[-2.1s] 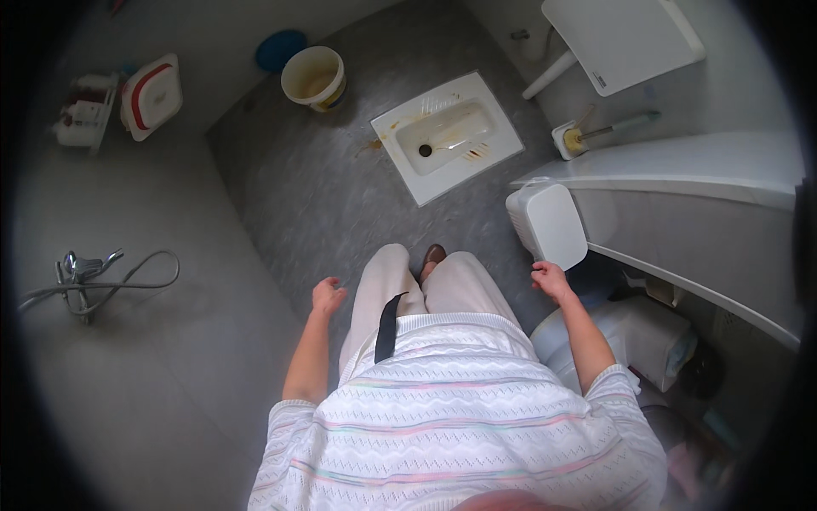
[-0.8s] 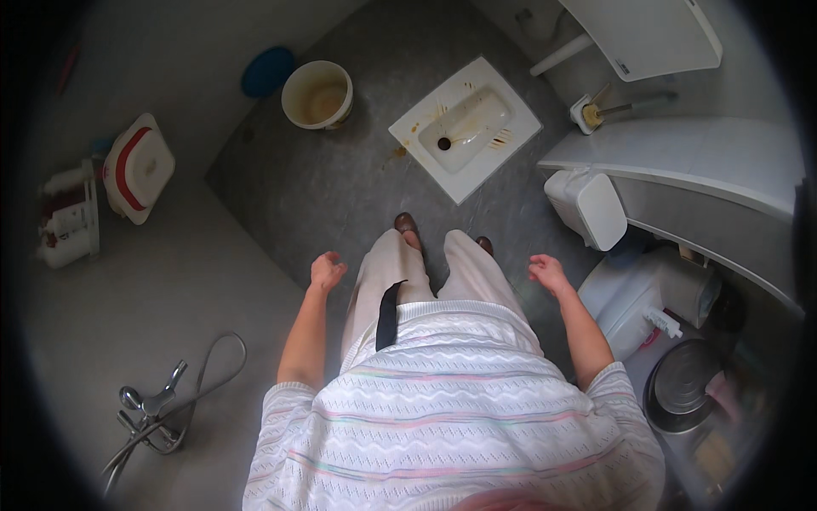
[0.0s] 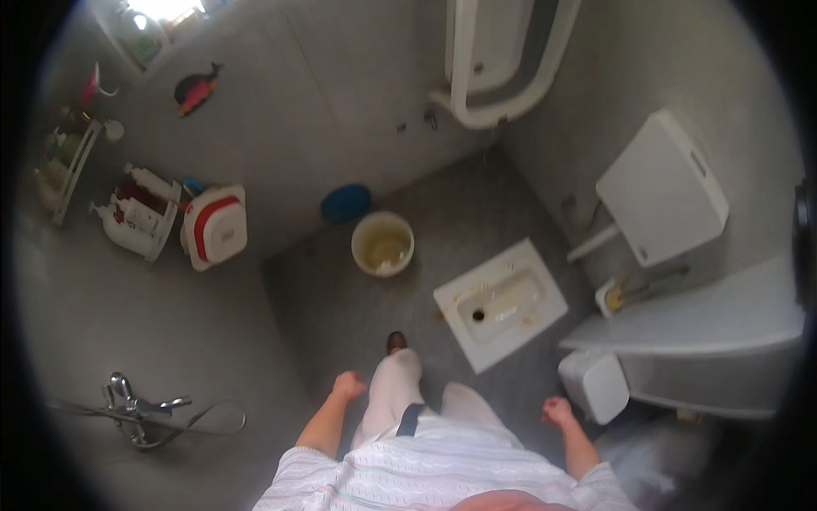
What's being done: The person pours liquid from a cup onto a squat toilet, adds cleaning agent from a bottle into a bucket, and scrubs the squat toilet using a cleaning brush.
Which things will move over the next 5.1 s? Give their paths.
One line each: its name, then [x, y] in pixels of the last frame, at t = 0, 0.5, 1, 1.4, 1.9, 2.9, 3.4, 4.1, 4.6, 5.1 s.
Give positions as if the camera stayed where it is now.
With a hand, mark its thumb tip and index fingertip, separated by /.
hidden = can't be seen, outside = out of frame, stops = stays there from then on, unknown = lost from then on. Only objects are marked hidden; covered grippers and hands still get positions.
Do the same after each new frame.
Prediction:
left hand: [364, 388]/[360, 380] [318, 298]/[316, 291] [324, 313]/[318, 313] [351, 286]/[344, 287] [343, 287]/[335, 289] [346, 296]/[340, 296] [349, 289]/[341, 290] [336, 299]/[330, 298] [332, 345]/[328, 341] [381, 372]/[379, 374]
right hand: [544, 409]/[544, 404] [504, 256]/[508, 249] outside outside outside outside outside [411, 35]/[410, 16] [526, 299]/[531, 289] [651, 341]/[654, 329]

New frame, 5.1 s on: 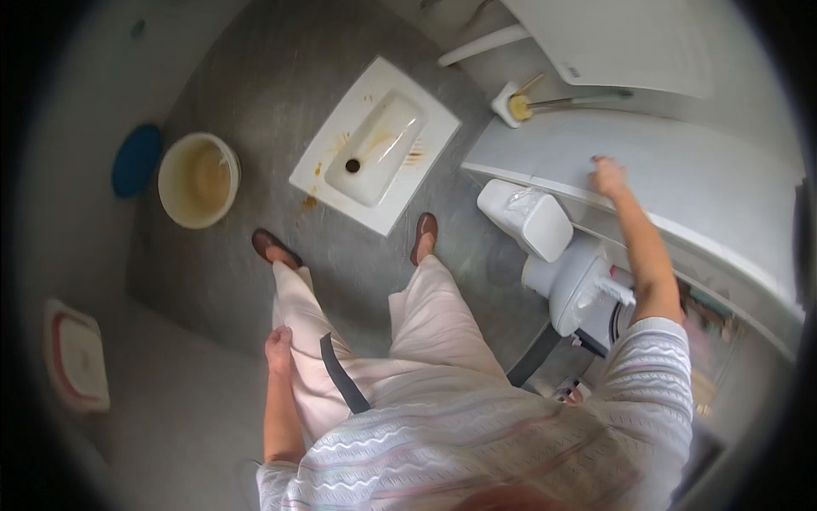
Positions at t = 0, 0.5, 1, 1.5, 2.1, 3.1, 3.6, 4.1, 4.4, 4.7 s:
white plastic bucket: [199, 180] [199, 180] [199, 180] [219, 193] [237, 241] [256, 270] [247, 272] [247, 267] [244, 263] [243, 261]
toilet brush with yellow bristles: [568, 101] [568, 101] [575, 117] [446, 202] [270, 203] [292, 237] [282, 237] [262, 221] [276, 263] [285, 275]
left hand: [289, 330]/[289, 329] [354, 344]/[344, 346] [263, 252]/[265, 255] [222, 206]/[224, 204] [213, 258]/[199, 258] [248, 301]/[240, 303] [244, 299]/[229, 298] [215, 274]/[199, 270] [219, 265]/[202, 260] [222, 262]/[206, 257]
right hand: [596, 176]/[596, 158] [627, 101]/[621, 86] [618, 139]/[619, 127] [478, 256]/[482, 257] [304, 217]/[284, 211] [308, 256]/[296, 244] [303, 253]/[284, 244] [293, 247]/[274, 238] [294, 276]/[274, 266] [300, 281]/[278, 269]

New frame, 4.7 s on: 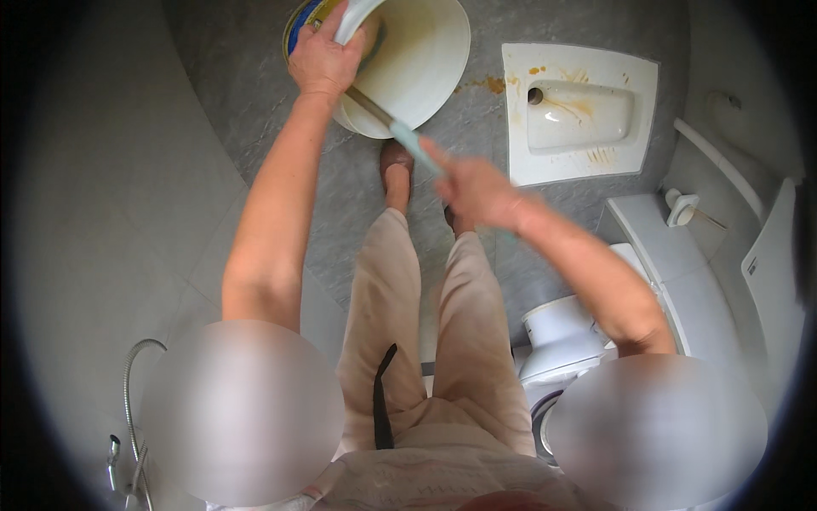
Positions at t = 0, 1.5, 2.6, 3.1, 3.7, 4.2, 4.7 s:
white plastic bucket: [389, 61] [400, 78] [400, 78] [412, 65] [405, 65] [398, 65] [410, 62]
toilet brush with yellow bristles: [393, 126] [405, 133] [451, 56] [437, 106] [451, 85] [402, 110] [459, 84]
left hand: [359, 34]/[341, 7] [358, 26]/outside [357, 17]/outside [380, 8]/outside [348, 9]/outside [348, 19]/outside [377, 15]/outside
right hand: [456, 168]/[440, 123] [440, 194]/[432, 150] [488, 123]/[479, 83] [479, 150]/[471, 113] [494, 135]/[488, 98] [439, 146]/[426, 108] [498, 130]/[491, 95]

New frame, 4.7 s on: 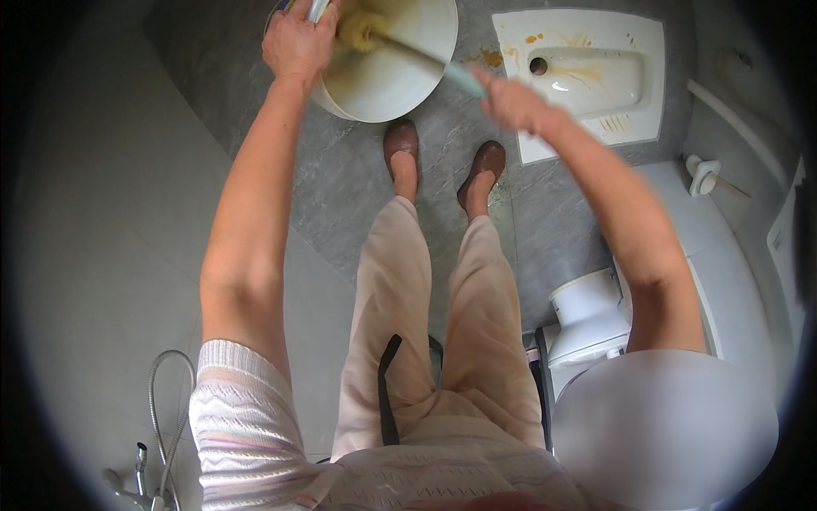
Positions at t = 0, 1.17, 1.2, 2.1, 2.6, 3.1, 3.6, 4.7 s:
white plastic bucket: [375, 52] [369, 60] [369, 58] [372, 38] [375, 34] [373, 38] [371, 39] [378, 47]
toilet brush with yellow bristles: [437, 65] [398, 127] [397, 127] [503, 153] [472, 159] [503, 131] [521, 114] [506, 88]
left hand: [337, 12]/outside [325, 20]/outside [325, 22]/outside [319, 1]/outside [322, 4]/outside [316, 10]/outside [314, 8]/outside [324, 8]/outside
right hand: [485, 106]/[473, 71] [450, 163]/[446, 131] [443, 176]/[438, 143] [504, 211]/[517, 192] [484, 224]/[494, 202] [517, 183]/[530, 163] [534, 170]/[545, 152] [514, 145]/[524, 126]

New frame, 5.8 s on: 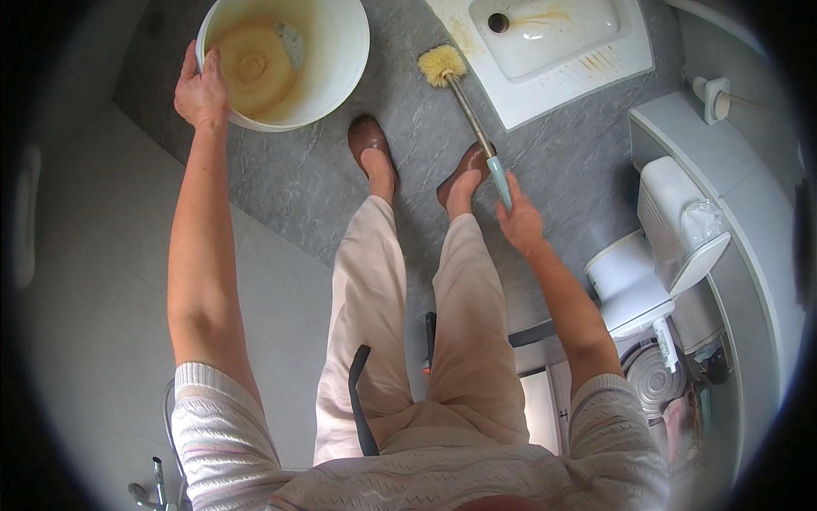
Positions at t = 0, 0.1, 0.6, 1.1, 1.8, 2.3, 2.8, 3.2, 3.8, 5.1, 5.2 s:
white plastic bucket: [285, 56] [286, 56] [278, 55] [283, 52] [285, 47] [283, 51] [287, 54] [287, 60] [293, 64] [287, 73] [289, 72]
toilet brush with yellow bristles: [479, 134] [480, 134] [473, 126] [557, 63] [563, 32] [537, 50] [510, 70] [517, 93] [379, 96] [339, 57] [339, 58]
right hand: [500, 207]/[512, 175] [501, 210]/[512, 177] [506, 206]/[506, 174] [558, 120]/[570, 95] [562, 79]/[571, 58] unknown

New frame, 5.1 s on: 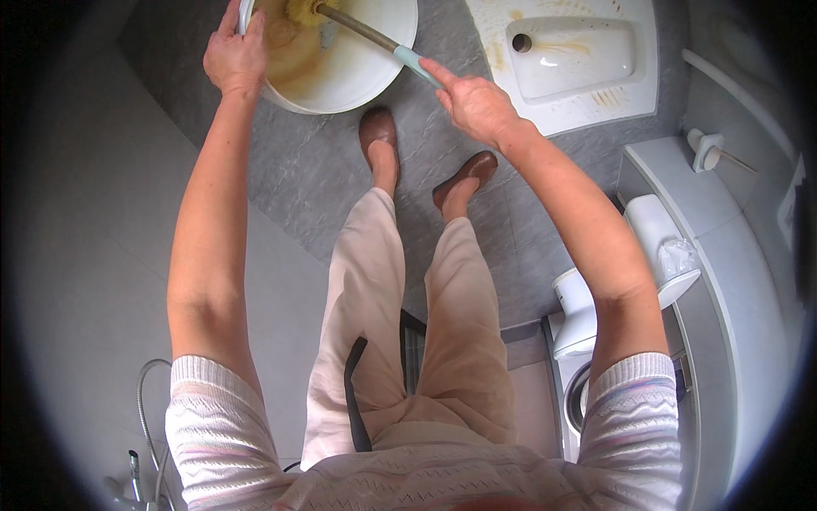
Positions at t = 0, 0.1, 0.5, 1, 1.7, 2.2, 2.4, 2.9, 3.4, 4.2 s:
white plastic bucket: [331, 47] [331, 46] [332, 47] [333, 46] [332, 44] [335, 37] [328, 36] [327, 34] [331, 30] [320, 28]
toilet brush with yellow bristles: [389, 45] [389, 46] [391, 49] [391, 51] [416, 100] [526, 69] [522, 160] [514, 173] [517, 180] [609, 155]
right hand: [446, 96]/[433, 66] [446, 98]/[433, 67] [445, 100]/[431, 69] [440, 102]/[428, 67] [470, 163]/[460, 125] [537, 136]/[546, 110] [524, 227]/[535, 202] [516, 238]/[527, 215] [517, 246]/[528, 222] [588, 191]/[601, 181]

